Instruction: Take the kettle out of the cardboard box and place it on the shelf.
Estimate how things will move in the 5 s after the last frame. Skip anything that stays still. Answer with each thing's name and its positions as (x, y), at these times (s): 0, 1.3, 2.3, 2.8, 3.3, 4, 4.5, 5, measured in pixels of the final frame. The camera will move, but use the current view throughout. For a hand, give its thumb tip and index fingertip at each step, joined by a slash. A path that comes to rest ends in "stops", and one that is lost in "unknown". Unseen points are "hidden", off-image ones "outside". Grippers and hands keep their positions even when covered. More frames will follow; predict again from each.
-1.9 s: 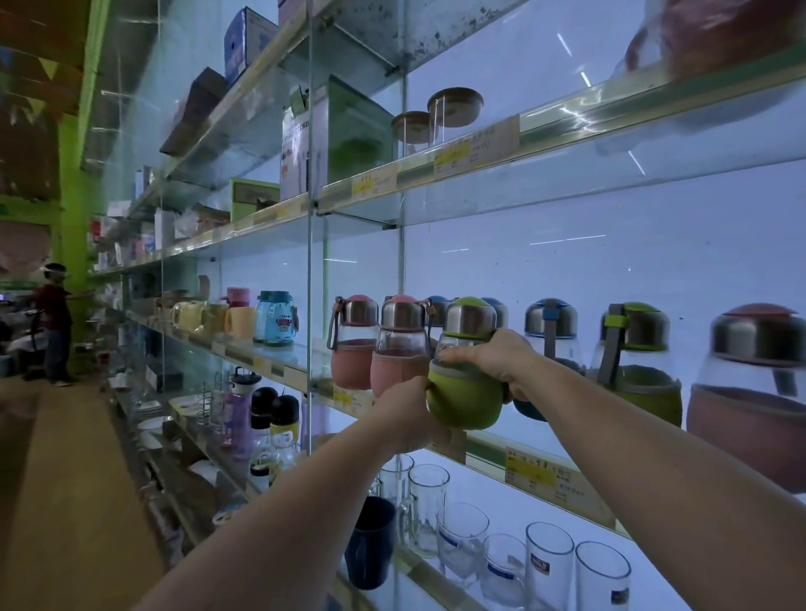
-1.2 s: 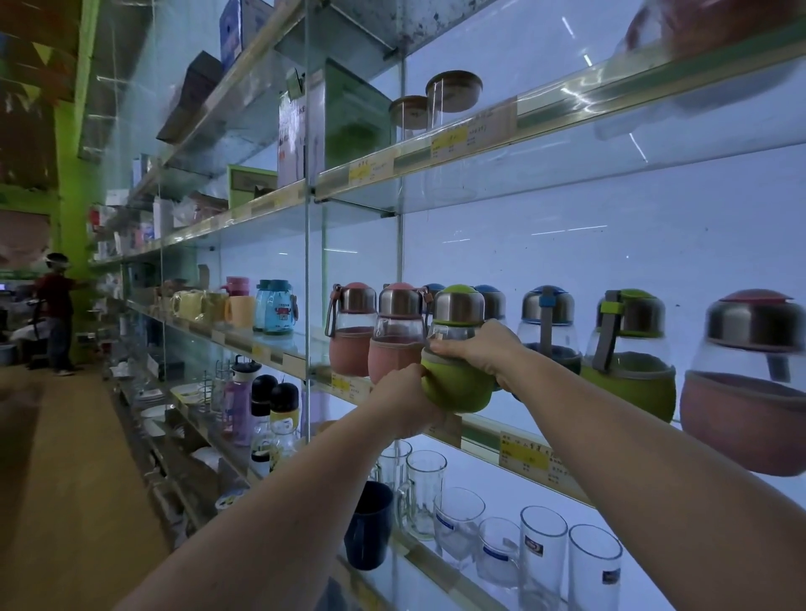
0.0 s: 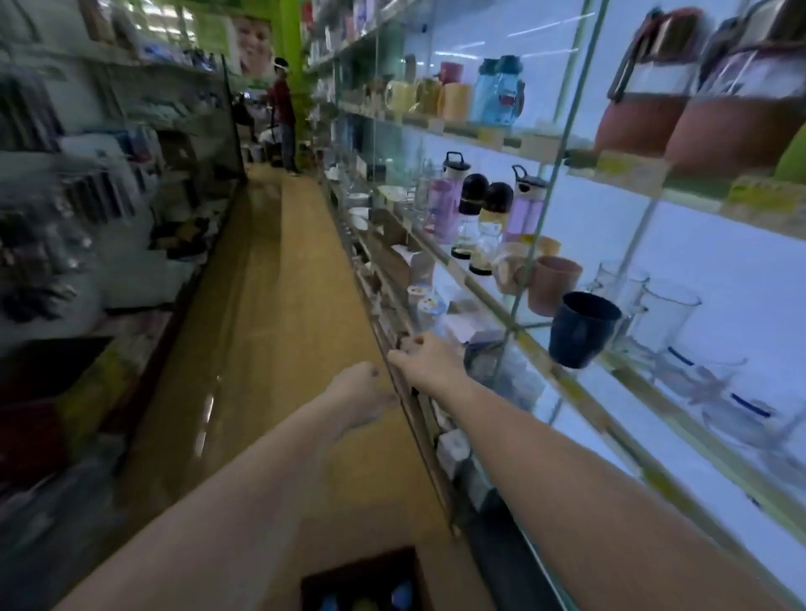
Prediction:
blue-sleeved glass bottle with steel lid: hidden outside outside outside (388, 555) (381, 351) (417, 195) (530, 61)
left hand: (400, 391)/(387, 378) outside outside outside (385, 585)/(370, 554) (377, 391)/(356, 354) (416, 239)/(378, 187) (536, 103)/(489, 49)
right hand: (386, 346)/(414, 335) outside outside outside (370, 561)/(389, 536) (355, 354)/(381, 327) (383, 183)/(423, 159) (500, 9)/(551, 10)

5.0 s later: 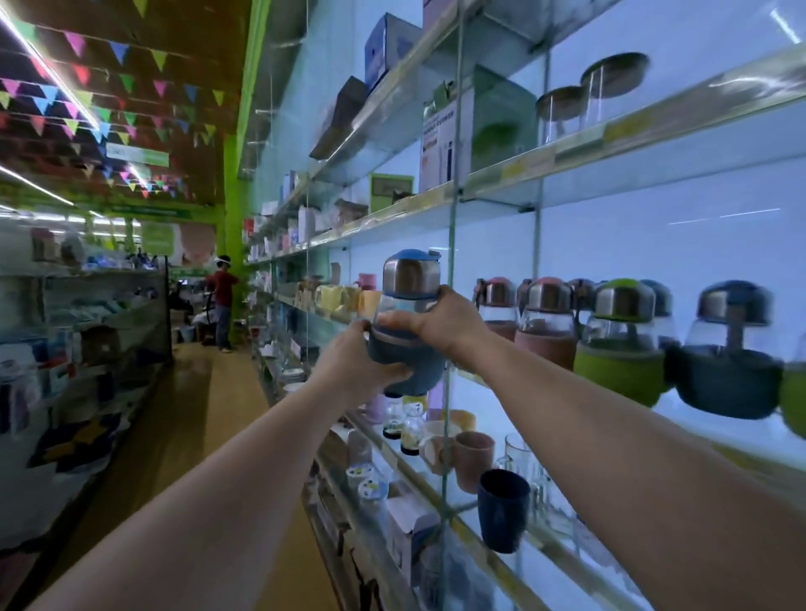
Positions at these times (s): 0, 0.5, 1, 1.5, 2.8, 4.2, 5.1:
blue-sleeved glass bottle with steel lid: (408, 322) (525, 292) (658, 314) (719, 342) (723, 361) hidden hidden
left hand: (411, 363)/(378, 325) (530, 340)/(494, 299) (671, 354)/(637, 334) (723, 379)/(693, 371) (698, 383)/(677, 378) outside outside
right hand: (379, 313)/(414, 299) (489, 277)/(526, 270) (616, 296)/(657, 290) (670, 325)/(720, 302) (680, 325)/(719, 319) outside outside

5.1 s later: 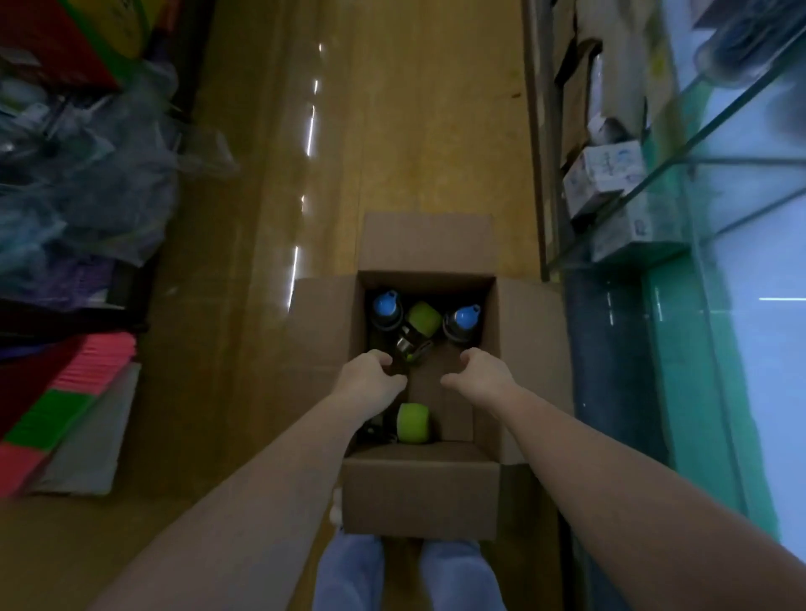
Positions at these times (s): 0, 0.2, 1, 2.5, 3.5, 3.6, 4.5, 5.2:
green-sleeved glass bottle with grey strap: (401, 423) (401, 423) (402, 427) (421, 321) hidden hidden hidden hidden
left hand: (405, 370)/(389, 355) (403, 389)/(390, 377) (385, 419)/(382, 404) (402, 350)/(400, 334) unknown
right hand: (444, 375)/(461, 361) (426, 397)/(442, 377) (397, 423)/(398, 399) (403, 335)/(435, 292) unknown

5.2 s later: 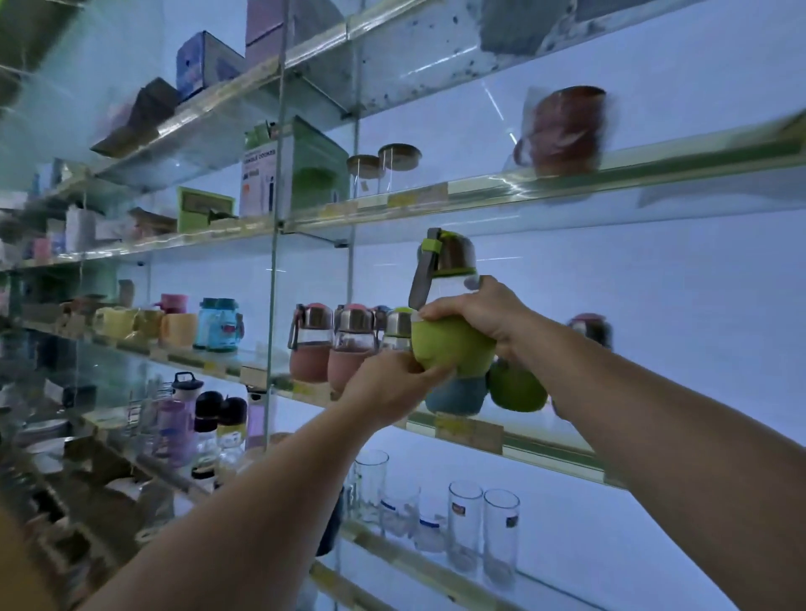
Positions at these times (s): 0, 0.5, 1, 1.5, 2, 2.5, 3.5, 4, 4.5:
green-sleeved glass bottle with grey strap: (451, 306) (516, 343) (517, 366) (521, 372) (524, 373) (529, 357) hidden hidden hidden
left hand: (452, 360)/(435, 376) (512, 391)/(495, 402) (505, 392)/(485, 408) (506, 400)/(489, 415) (507, 403)/(491, 418) (440, 419)/(427, 444) outside outside outside
right hand: (420, 304)/(462, 280) (485, 344)/(519, 327) (485, 368)/(527, 346) (490, 372)/(534, 351) (495, 373)/(544, 341) (407, 351)/(423, 307) outside outside outside

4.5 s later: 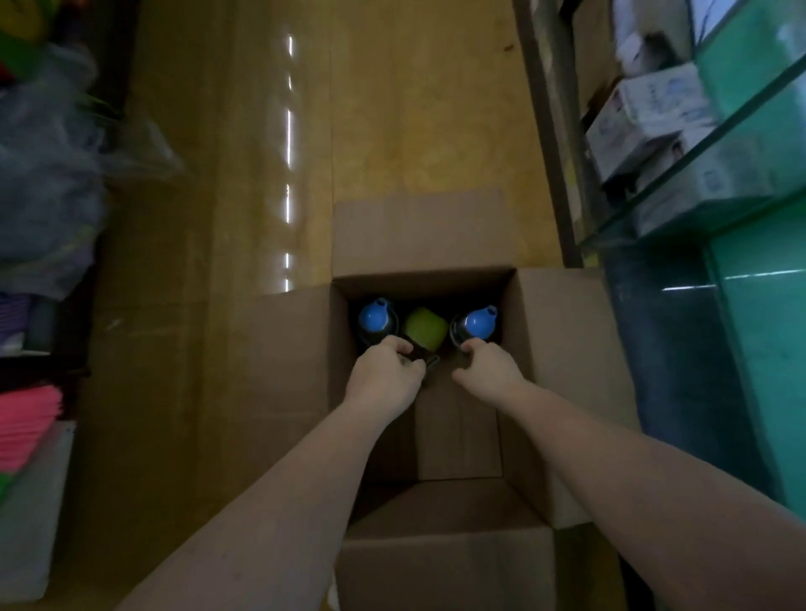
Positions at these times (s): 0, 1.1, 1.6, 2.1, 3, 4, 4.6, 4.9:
green-sleeved glass bottle with grey strap and sticker: (423, 339) (423, 349) (423, 355) (422, 356) hidden hidden hidden hidden
left hand: (423, 352)/(411, 339) (412, 358)/(409, 344) (410, 360)/(413, 350) (411, 377)/(416, 373) unknown
right hand: (451, 369)/(461, 341) (425, 352)/(402, 328) (420, 364)/(397, 343) (421, 382)/(437, 327) unknown

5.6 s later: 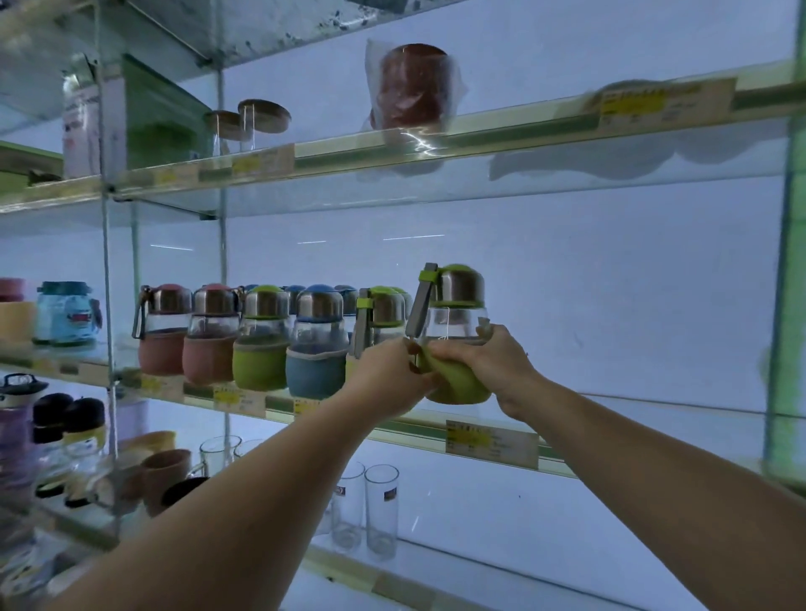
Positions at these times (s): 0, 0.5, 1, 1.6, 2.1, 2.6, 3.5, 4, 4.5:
green-sleeved glass bottle with grey strap and sticker: (455, 335) (450, 352) (447, 354) (449, 359) (449, 359) hidden hidden hidden hidden
left hand: (441, 372)/(427, 353) (429, 384)/(428, 381) (419, 390)/(424, 374) (411, 407)/(406, 400) (239, 487)/(228, 454) outside outside outside outside
right hand: (425, 345)/(465, 331) (415, 363)/(461, 352) (407, 368)/(450, 352) (438, 322)/(479, 264) (214, 432)/(247, 377) outside outside outside outside

